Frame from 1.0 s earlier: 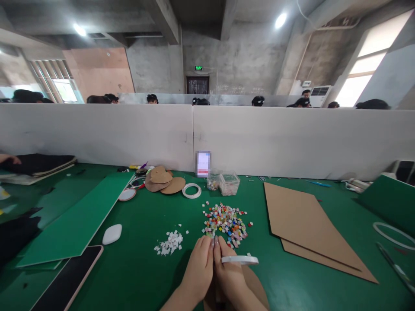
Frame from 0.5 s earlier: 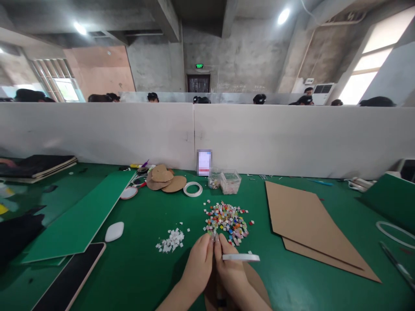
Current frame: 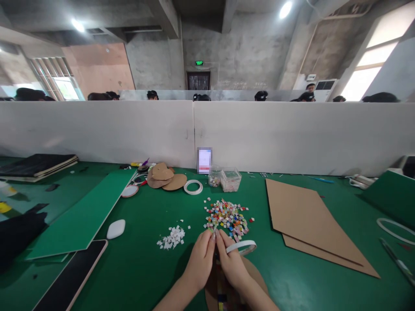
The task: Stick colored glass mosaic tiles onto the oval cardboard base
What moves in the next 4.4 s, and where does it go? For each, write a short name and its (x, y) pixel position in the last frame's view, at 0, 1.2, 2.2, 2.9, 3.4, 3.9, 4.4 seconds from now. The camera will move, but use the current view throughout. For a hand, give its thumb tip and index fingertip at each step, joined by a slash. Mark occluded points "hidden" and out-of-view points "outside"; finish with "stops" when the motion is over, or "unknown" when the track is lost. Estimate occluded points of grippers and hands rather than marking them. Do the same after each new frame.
left hand: (214, 236)/(217, 243) (211, 238)/(216, 243) (212, 237)/(217, 245) (210, 233)/(211, 244) (212, 231)/(214, 239) (203, 223)/(197, 238) (183, 223)/(180, 228)
right hand: (217, 237)/(212, 235) (217, 240)/(209, 238) (218, 235)/(213, 239) (215, 237)/(211, 238) (217, 236)/(212, 230) (219, 234)/(215, 234) (218, 233)/(218, 242)

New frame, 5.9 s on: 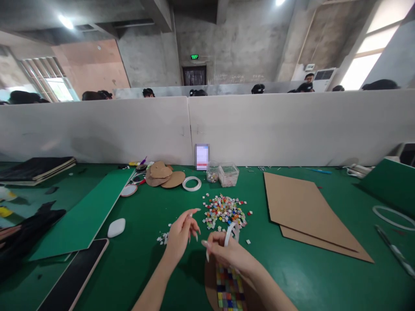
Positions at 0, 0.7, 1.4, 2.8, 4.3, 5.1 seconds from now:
white double-sided tape roll: (231, 234) (209, 229) (213, 223) (209, 232) stops
left hand: (195, 216)/(200, 211) (201, 224)/(205, 213) (203, 226)/(209, 214) (204, 220)/(202, 229) (199, 216)/(193, 209) (188, 213)/(184, 210)
right hand: (205, 241)/(211, 252) (215, 230)/(208, 241) (214, 232)/(206, 227) (215, 236)/(210, 248) (206, 240)/(205, 253) (206, 244)/(204, 256)

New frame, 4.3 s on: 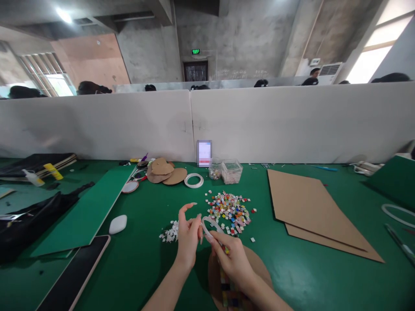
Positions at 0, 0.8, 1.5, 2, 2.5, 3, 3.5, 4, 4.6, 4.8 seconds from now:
white double-sided tape roll: (212, 229) (211, 229) (227, 235) (223, 233) (239, 224) stops
left hand: (202, 213)/(196, 206) (191, 210)/(186, 207) (212, 222)/(210, 208) (226, 245)/(218, 213) (181, 218)/(183, 223) (180, 218)/(180, 218) (176, 212)/(178, 202) (177, 216)/(180, 207) stops
right hand: (210, 238)/(209, 252) (210, 242)/(208, 255) (223, 223)/(227, 242) (216, 231)/(216, 246) (229, 218)/(232, 236) (228, 219)/(231, 236) stops

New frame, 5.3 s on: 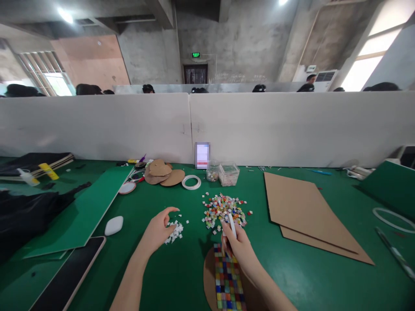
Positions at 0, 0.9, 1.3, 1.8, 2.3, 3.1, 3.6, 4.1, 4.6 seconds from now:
white double-sided tape roll: (232, 226) (227, 227) (223, 229) (225, 229) (223, 230) (227, 230) (228, 229) (224, 230) (224, 231)
left hand: (175, 223)/(178, 212) (181, 221)/(181, 208) (180, 217)/(179, 205) (176, 216)/(178, 215) (218, 239)/(211, 249) (214, 238)/(217, 247) (216, 249)/(217, 252) (212, 250)/(214, 251) (212, 249)/(215, 251)
right hand: (222, 223)/(225, 237) (216, 221)/(220, 241) (213, 224)/(218, 243) (216, 225)/(219, 245) (216, 228)/(213, 241) (220, 227)/(214, 236) (221, 228)/(219, 238) (218, 227)/(217, 237) (218, 229)/(214, 240)

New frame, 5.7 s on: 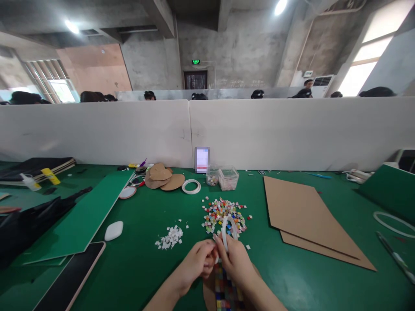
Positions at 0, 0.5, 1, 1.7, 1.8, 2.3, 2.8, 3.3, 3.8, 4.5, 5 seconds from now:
left hand: (217, 243)/(213, 256) (216, 248)/(213, 256) (220, 248)/(215, 256) (221, 249)/(218, 261) (221, 250)/(219, 262) (219, 253)/(215, 260) (219, 258)/(214, 262) (218, 248)/(215, 261) (221, 250)/(215, 261) (221, 251)/(216, 260) (217, 254)/(221, 259)
right hand: (216, 239)/(213, 248) (216, 244)/(214, 253) (220, 240)/(215, 248) (218, 237)/(217, 251) (218, 237)/(217, 249) (220, 236)/(214, 237) (217, 235)/(215, 245) (219, 237)/(214, 244) (219, 240)/(216, 249) (218, 240)/(214, 251) (215, 242)/(212, 252)

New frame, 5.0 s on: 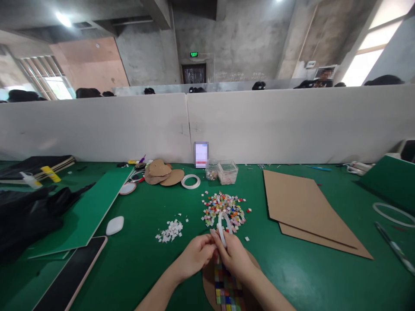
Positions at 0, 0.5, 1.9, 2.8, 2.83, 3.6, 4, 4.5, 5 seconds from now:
left hand: (216, 246)/(219, 250) (215, 243)/(221, 251) (216, 243)/(220, 251) (215, 243)/(216, 252) (215, 242)/(216, 252) (215, 241)/(213, 252) (216, 241)/(219, 251) (216, 241)/(218, 253) (215, 235)/(217, 250)

